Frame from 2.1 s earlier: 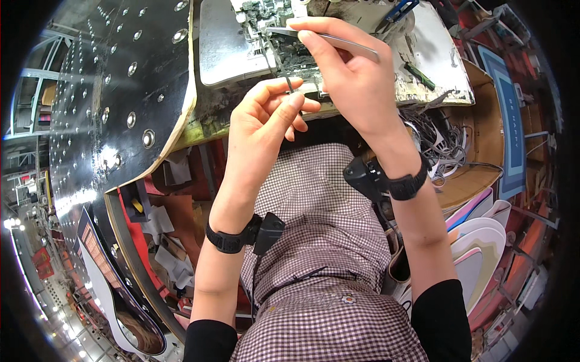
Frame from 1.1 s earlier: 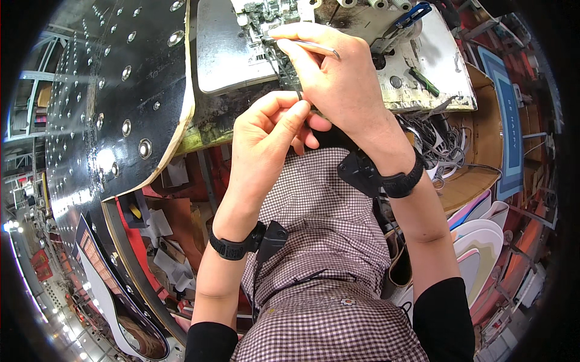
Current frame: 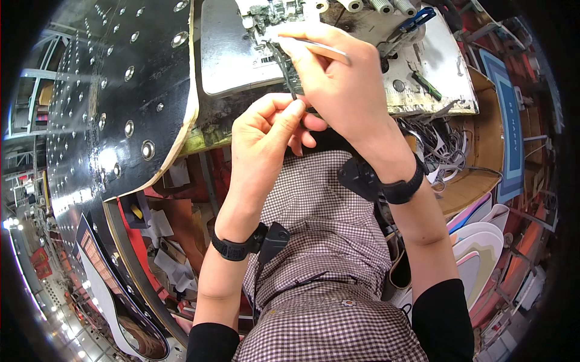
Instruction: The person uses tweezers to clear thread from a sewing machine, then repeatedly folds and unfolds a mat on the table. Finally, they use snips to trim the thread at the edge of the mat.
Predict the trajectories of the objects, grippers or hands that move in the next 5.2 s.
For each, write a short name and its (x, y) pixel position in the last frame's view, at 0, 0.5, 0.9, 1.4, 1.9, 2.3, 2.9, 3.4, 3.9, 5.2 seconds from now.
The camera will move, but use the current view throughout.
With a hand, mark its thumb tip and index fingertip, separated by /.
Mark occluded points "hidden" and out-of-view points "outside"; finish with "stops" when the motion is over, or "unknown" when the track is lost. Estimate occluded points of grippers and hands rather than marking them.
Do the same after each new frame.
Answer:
metal tweezers: (314, 47) (322, 52) (326, 58) (323, 54) (352, 68) (387, 98) (358, 161) (350, 181) (346, 188) (307, 60)
black thread: (289, 83) (291, 83) (293, 84) (298, 90) (312, 109) (262, 258) (224, 153) (243, 158) (247, 173) (296, 108)
left hand: (296, 103)/(308, 102) (300, 103)/(312, 102) (299, 103)/(312, 100) (324, 118)/(332, 126) (334, 151)/(337, 157) (251, 271)/(247, 260) (200, 177)/(195, 155) (220, 175)/(232, 174) (250, 185)/(245, 190) (310, 146)/(314, 119)
right hand: (300, 50)/(287, 39) (307, 50)/(299, 35) (307, 57)/(300, 45) (301, 55)/(291, 41) (334, 62)/(319, 47) (375, 99)/(369, 81) (377, 163)/(354, 142) (364, 191)/(347, 165) (360, 193)/(343, 167) (299, 56)/(288, 40)

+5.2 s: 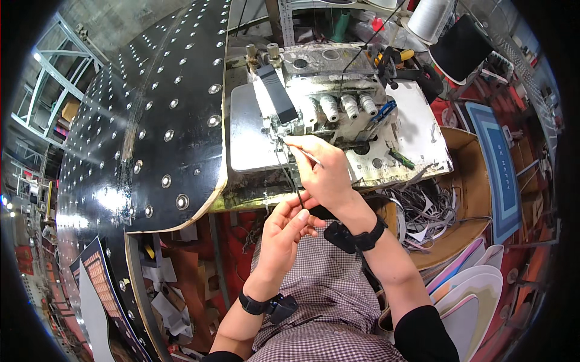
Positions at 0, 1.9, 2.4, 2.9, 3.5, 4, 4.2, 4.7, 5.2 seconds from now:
metal tweezers: (304, 153) (301, 156) (300, 156) (301, 154) (302, 148) (310, 142) (317, 143) (333, 269) (310, 206)
black thread: (295, 186) hidden hidden (291, 183) (288, 178) (287, 180) (293, 182) (308, 188) (289, 217)
right hand: (298, 150)/(292, 138) (295, 154)/(290, 143) (295, 154)/(290, 143) (295, 151)/(289, 140) (297, 149)/(292, 138) (306, 140)/(298, 132) (318, 140)/(310, 133) (339, 262)/(325, 263) (316, 167)/(296, 187)

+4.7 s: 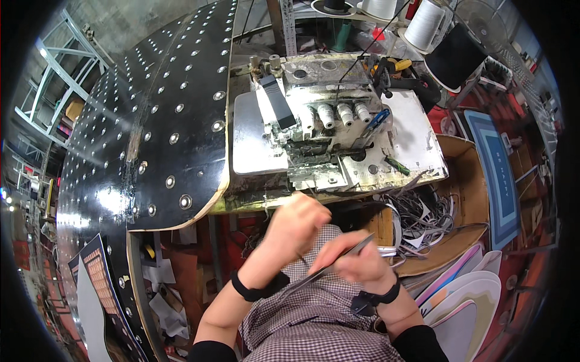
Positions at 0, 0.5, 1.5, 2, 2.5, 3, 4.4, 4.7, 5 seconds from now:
metal tweezers: (328, 268) (308, 208) (346, 204) (347, 191) (353, 173) hidden hidden hidden hidden
black thread: (306, 192) (288, 219) (207, 149) (184, 154) (215, 160) stops
patchwork mat with grey backing: (102, 303) (102, 303) (102, 303) (102, 303) (102, 303) (104, 306) (150, 249) (148, 258) (149, 267)
sewing machine front cover: (317, 174) (317, 174) (317, 174) (317, 175) hidden hidden (321, 155) stops
left hand: (317, 218)/(321, 212) (287, 214)/(289, 222) (187, 137)/(197, 151) (162, 148)/(173, 156) (127, 257)/(114, 243) (137, 341)/(134, 334) (125, 354)/(125, 343) (112, 341)/(117, 329) outside/(122, 351)
right hand: (334, 261)/(321, 262) (315, 171)/(295, 190) (354, 182)/(335, 188) (353, 168)/(337, 180) (358, 157)/(348, 159) (420, 147)/(411, 138) (381, 52)/(378, 57) (390, 135)/(382, 133) (216, 227)/(212, 203)

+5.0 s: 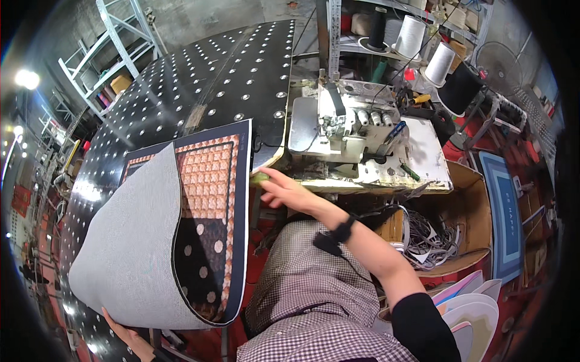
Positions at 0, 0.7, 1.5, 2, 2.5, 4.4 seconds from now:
patchwork mat with grey backing: (168, 231) (207, 253) (234, 250) (226, 246) (230, 239) (224, 202)
right hand: (266, 182)/(264, 168) (293, 188)/(300, 156) (325, 171)/(326, 157) (317, 193)/(326, 171) (320, 206)/(336, 183) (308, 305)/(301, 303)

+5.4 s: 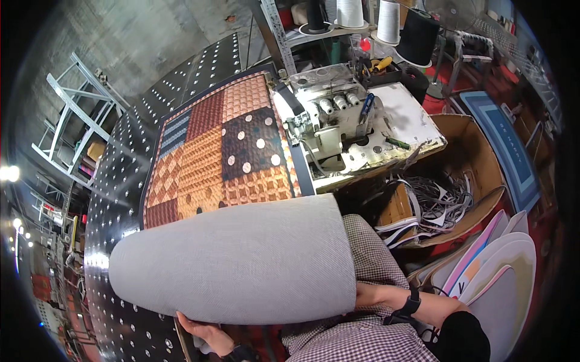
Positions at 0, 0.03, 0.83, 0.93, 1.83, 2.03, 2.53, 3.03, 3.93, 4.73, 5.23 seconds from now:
patchwork mat with grey backing: (227, 204) (228, 203) (237, 204) (230, 199) (220, 219) (215, 216) (218, 242) (222, 274) (210, 265) (191, 275) outside
left hand: (178, 312)/(180, 294) (179, 309)/(182, 292) (174, 276)/(179, 277) (173, 269)/(177, 267) (178, 359)/(165, 349) (182, 351)/(174, 341) (185, 346)/(182, 337) (181, 347)/(176, 339) (172, 341)/(164, 331) (160, 355)/(156, 347) outside
right hand: (338, 304)/(328, 301) (338, 306)/(329, 303) (343, 308)/(327, 307) (335, 311)/(322, 307) (312, 303)/(306, 297) (311, 302)/(305, 295) (316, 320)/(312, 308) (322, 333)/(328, 311) outside/(343, 351) outside outside

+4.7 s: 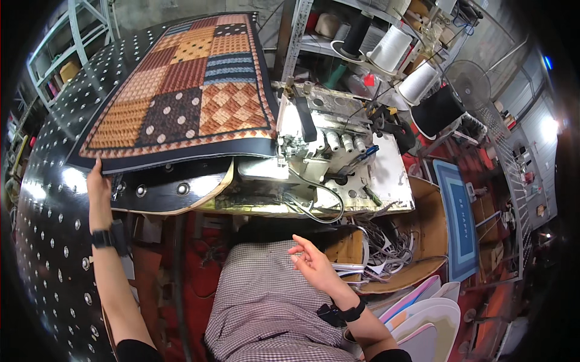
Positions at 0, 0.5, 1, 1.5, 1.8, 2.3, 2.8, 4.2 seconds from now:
patchwork mat with grey backing: (186, 83) (117, 180) (107, 220) (130, 206) (133, 197) (145, 199) (148, 216) (145, 272)
left hand: (98, 157)/(100, 152) (199, 349)/(194, 330) (100, 307)/(121, 315) (99, 278)/(112, 267) (83, 263)/(95, 254) (92, 282)/(99, 270) (91, 321)/(103, 302) (90, 273)/(95, 265)
right hand: (293, 259)/(295, 236) (206, 319)/(174, 309) (290, 332)/(269, 325) (299, 151)/(292, 141) (293, 151)/(288, 141) (290, 200)/(308, 175) (301, 235)/(321, 203) outside/(322, 357)

